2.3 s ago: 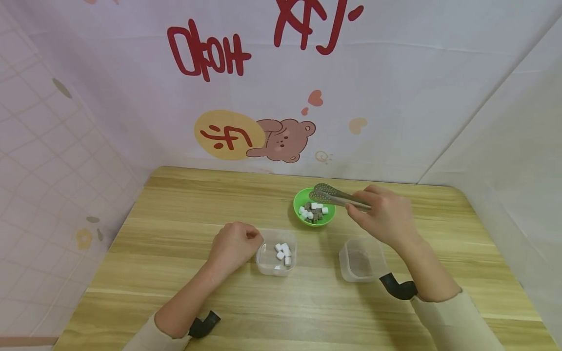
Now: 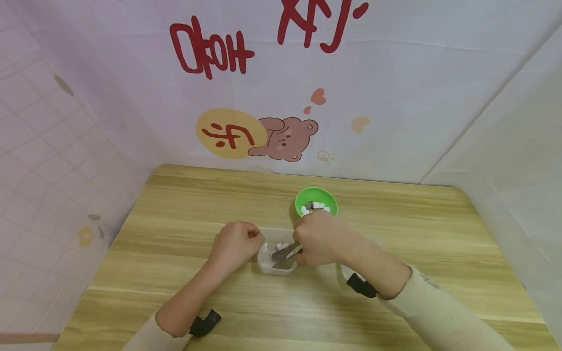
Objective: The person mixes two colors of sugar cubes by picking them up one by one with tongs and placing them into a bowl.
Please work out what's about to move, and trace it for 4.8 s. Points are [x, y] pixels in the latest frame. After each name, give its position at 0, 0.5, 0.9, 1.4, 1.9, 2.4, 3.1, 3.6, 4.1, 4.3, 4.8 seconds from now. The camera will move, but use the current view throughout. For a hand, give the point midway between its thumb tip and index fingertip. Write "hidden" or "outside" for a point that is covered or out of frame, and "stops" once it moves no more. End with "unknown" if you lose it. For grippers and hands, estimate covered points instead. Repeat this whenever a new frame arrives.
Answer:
metal tongs: [294, 250] [295, 248] [305, 234] [338, 198] [346, 193] [339, 197] [315, 222] [304, 240] [295, 243] stops
white sugar cube: hidden [276, 258] [281, 241] [313, 198] [319, 212] [319, 212] hidden hidden hidden hidden hidden
right hand: [306, 253] [307, 251] [318, 238] [351, 203] [358, 199] [352, 202] [326, 229] [316, 247] [306, 251] stops

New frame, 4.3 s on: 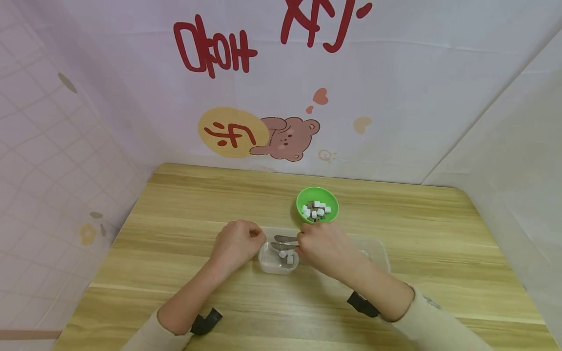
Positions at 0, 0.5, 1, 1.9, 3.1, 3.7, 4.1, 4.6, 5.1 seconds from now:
metal tongs: [295, 243] [297, 241] [307, 228] [347, 193] [322, 224] [306, 244] [298, 245] [296, 245] [302, 238]
white sugar cube: hidden [279, 243] [281, 226] hidden hidden hidden hidden hidden hidden
white sugar cube: [283, 254] [283, 254] [283, 254] [283, 254] [283, 254] [283, 253] [283, 252] [283, 250] [281, 242]
right hand: [307, 250] [306, 248] [317, 236] [354, 202] [331, 230] [319, 250] [311, 250] [310, 248] [314, 242]

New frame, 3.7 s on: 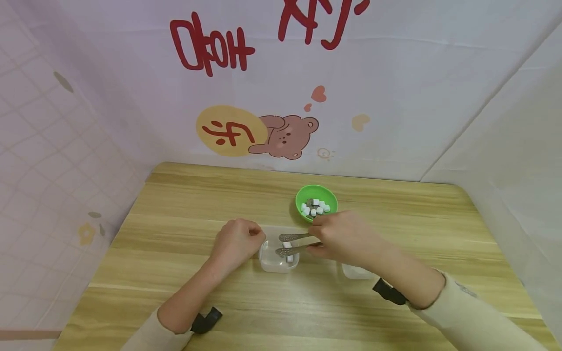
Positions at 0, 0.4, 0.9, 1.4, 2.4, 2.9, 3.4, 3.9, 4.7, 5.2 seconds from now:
metal tongs: [305, 242] [297, 243] [295, 244] [301, 236] [344, 189] [344, 193] [332, 201] [318, 223] [299, 243] [292, 246]
right hand: [318, 248] [310, 248] [309, 246] [313, 240] [352, 196] [354, 198] [341, 207] [328, 227] [314, 241] [306, 243]

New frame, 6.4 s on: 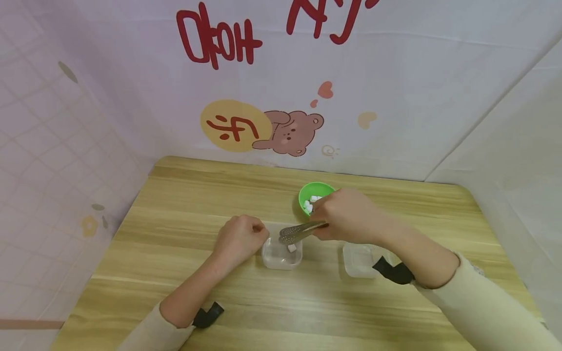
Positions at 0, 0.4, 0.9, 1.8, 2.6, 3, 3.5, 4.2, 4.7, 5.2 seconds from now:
metal tongs: [306, 229] [337, 197] [349, 189] [331, 209] [299, 236] [293, 242] [287, 246] [288, 245] [301, 234] [321, 208]
white sugar cube: [285, 237] [311, 199] hidden hidden hidden hidden hidden hidden hidden hidden
white sugar cube: [292, 248] [292, 248] [292, 248] [292, 248] hidden hidden hidden hidden [286, 242] [294, 214]
right hand: [325, 233] [347, 204] [358, 193] [341, 216] [317, 230] [313, 233] [309, 238] [310, 236] [316, 234] [335, 210]

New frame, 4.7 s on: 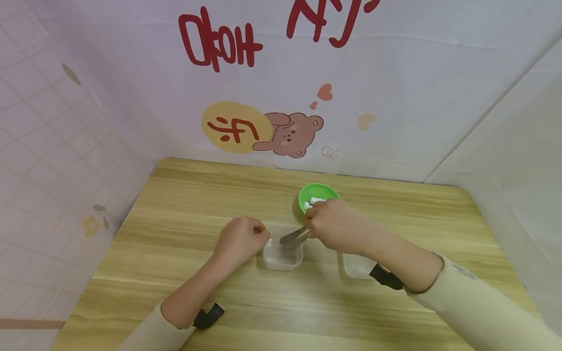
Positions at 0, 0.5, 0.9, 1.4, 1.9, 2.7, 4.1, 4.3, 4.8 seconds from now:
metal tongs: [301, 235] [320, 208] [341, 191] [345, 191] [333, 194] [306, 225] [285, 242] [287, 242] [296, 239]
white sugar cube: [286, 243] [294, 214] [316, 194] hidden hidden hidden hidden hidden hidden
right hand: [315, 235] [334, 211] [354, 193] [357, 193] [345, 196] [321, 220] [308, 239] [311, 240] [312, 232]

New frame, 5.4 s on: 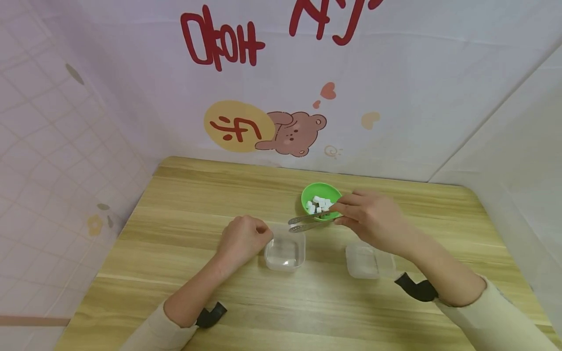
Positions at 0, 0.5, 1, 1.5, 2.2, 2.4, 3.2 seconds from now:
metal tongs: [318, 219] [343, 199] [349, 202] [369, 198] [386, 209] [386, 215] [384, 224]
white sugar cube: [293, 225] [317, 201] hidden hidden hidden hidden hidden
right hand: [336, 219] [358, 201] [365, 206] [384, 205] [398, 221] [398, 226] [397, 234]

